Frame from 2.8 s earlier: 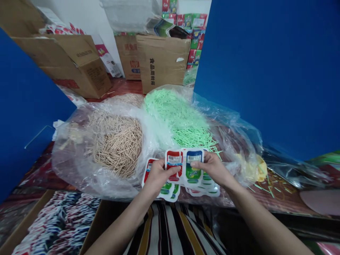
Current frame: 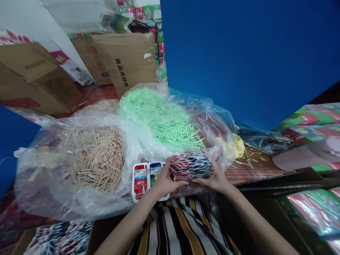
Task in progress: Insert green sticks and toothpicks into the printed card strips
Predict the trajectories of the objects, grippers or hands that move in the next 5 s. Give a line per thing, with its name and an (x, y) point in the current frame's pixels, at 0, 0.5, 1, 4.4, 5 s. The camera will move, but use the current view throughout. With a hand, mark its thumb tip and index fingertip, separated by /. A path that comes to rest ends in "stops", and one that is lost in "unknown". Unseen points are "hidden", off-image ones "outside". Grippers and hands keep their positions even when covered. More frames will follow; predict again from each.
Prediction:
stack of printed twin pouches: (191, 166) (185, 172) (85, 241) outside outside
red and green printed twin pouch: (148, 181) (148, 181) hidden (144, 183) (131, 183)
left hand: (189, 184)/(179, 158) (187, 181)/(181, 163) (90, 252)/(89, 215) unknown

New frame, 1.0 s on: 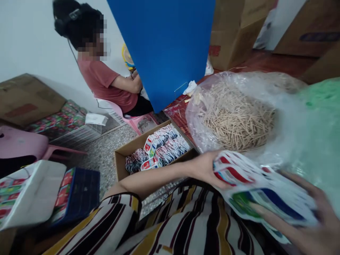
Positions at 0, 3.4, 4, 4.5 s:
stack of printed twin pouches: (263, 193) (144, 155) stops
red and green printed twin pouch: hidden (272, 197) (296, 194) (270, 185)
right hand: (253, 203)/(267, 173) (284, 179)/(282, 185) (311, 184)/(306, 185) (273, 133)/(268, 140)

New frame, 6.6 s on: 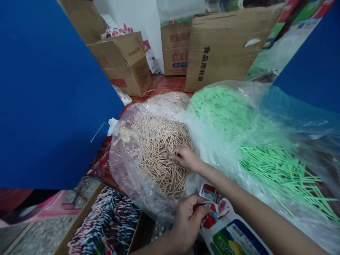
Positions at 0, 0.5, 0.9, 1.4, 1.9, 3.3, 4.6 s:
red and green printed twin pouch: (228, 230) (229, 231) (236, 235) (240, 234) (216, 222) (243, 250) outside
bunch of tan toothpicks: (174, 154) (194, 151) (241, 171) (245, 195) (207, 183) hidden hidden
left hand: (208, 206)/(211, 210) (208, 208)/(208, 212) (219, 215)/(215, 214) (222, 213)/(219, 210) (197, 197)/(197, 195) (246, 246)/(235, 231) outside/(259, 246)
right hand: (169, 156)/(175, 158) (184, 159)/(186, 157) (236, 175)/(229, 169) (252, 190)/(245, 185) (208, 189)/(201, 181) (245, 239)/(235, 212) outside/(275, 219)

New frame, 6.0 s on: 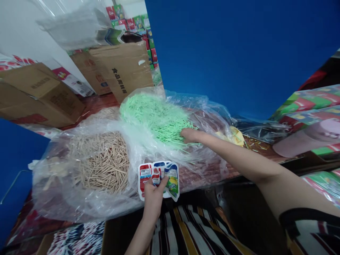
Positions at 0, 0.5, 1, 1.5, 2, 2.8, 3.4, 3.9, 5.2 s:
red and green printed twin pouch: (165, 180) (162, 178) (164, 176) (168, 177) (168, 179) (173, 182) (172, 172) (172, 170) (170, 174)
bunch of green sticks: hidden hidden hidden hidden (184, 133) (187, 134) (184, 133) (181, 136) (176, 155)
left hand: (167, 176)/(165, 173) (165, 173)/(163, 171) (167, 171)/(165, 170) (170, 173)/(169, 172) (170, 174)/(169, 173) (175, 177)/(173, 175) (174, 167)/(172, 165) (173, 164)/(172, 163) (171, 169)/(170, 166)
right hand: (186, 142)/(184, 140) (184, 137)/(189, 138) (185, 137)/(186, 137) (180, 140)/(181, 140) (181, 134)/(183, 134) (183, 132)/(188, 135) (182, 132)/(180, 136) (178, 135)/(176, 140) (179, 150)/(172, 149)

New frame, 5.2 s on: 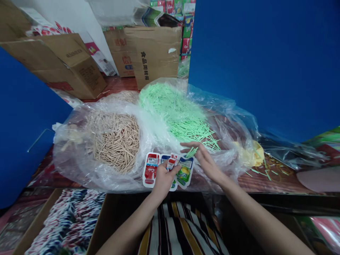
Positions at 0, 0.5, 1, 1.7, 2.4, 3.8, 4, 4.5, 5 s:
red and green printed twin pouch: (179, 170) (179, 171) (178, 171) (179, 172) (180, 172) (188, 182) (195, 172) (198, 161) (196, 158)
left hand: (181, 165)/(180, 162) (182, 167)/(180, 165) (180, 166)/(178, 165) (180, 168)/(178, 167) (182, 167)/(181, 164) (188, 187)/(185, 181) (190, 175)/(190, 172) (156, 163)/(150, 161) (146, 163)/(147, 166)
right hand: (197, 149)/(189, 146) (196, 139)/(195, 140) (199, 137)/(198, 139) (197, 135)/(196, 138) (189, 154)/(190, 138) (194, 184)/(195, 178) (202, 172)/(203, 163) (204, 156)/(205, 146) (169, 159)/(165, 154)

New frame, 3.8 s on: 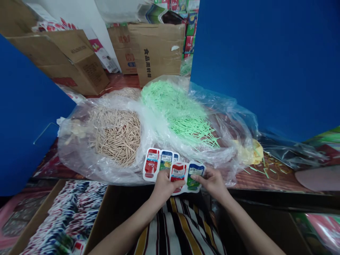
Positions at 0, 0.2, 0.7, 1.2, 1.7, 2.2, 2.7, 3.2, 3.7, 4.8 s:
red and green printed twin pouch: (187, 176) (194, 168) (198, 158) (195, 154) stops
red and green printed twin pouch: (158, 164) (158, 164) (160, 166) (154, 165) (152, 170) (145, 189) (130, 180) (133, 180) (134, 181) (120, 171)
small bunch of tan toothpicks: hidden hidden hidden hidden hidden hidden hidden (122, 136) (121, 144) (128, 131)
left hand: (186, 180)/(184, 175) (189, 170)/(189, 167) (156, 158)/(150, 156) (146, 157)/(148, 161) (148, 159)/(150, 165) (137, 175)/(139, 177) (123, 169)/(128, 172) (126, 168)/(128, 173) (125, 169)/(129, 171) (112, 162)/(116, 164)
right hand: (192, 178)/(193, 173) (200, 167)/(202, 159) (203, 152)/(205, 143) (169, 154)/(165, 149) (149, 157)/(154, 159) (125, 148)/(130, 144) (127, 140)/(131, 140) (122, 140)/(124, 140) (123, 145)/(121, 145) (123, 129)/(122, 135)

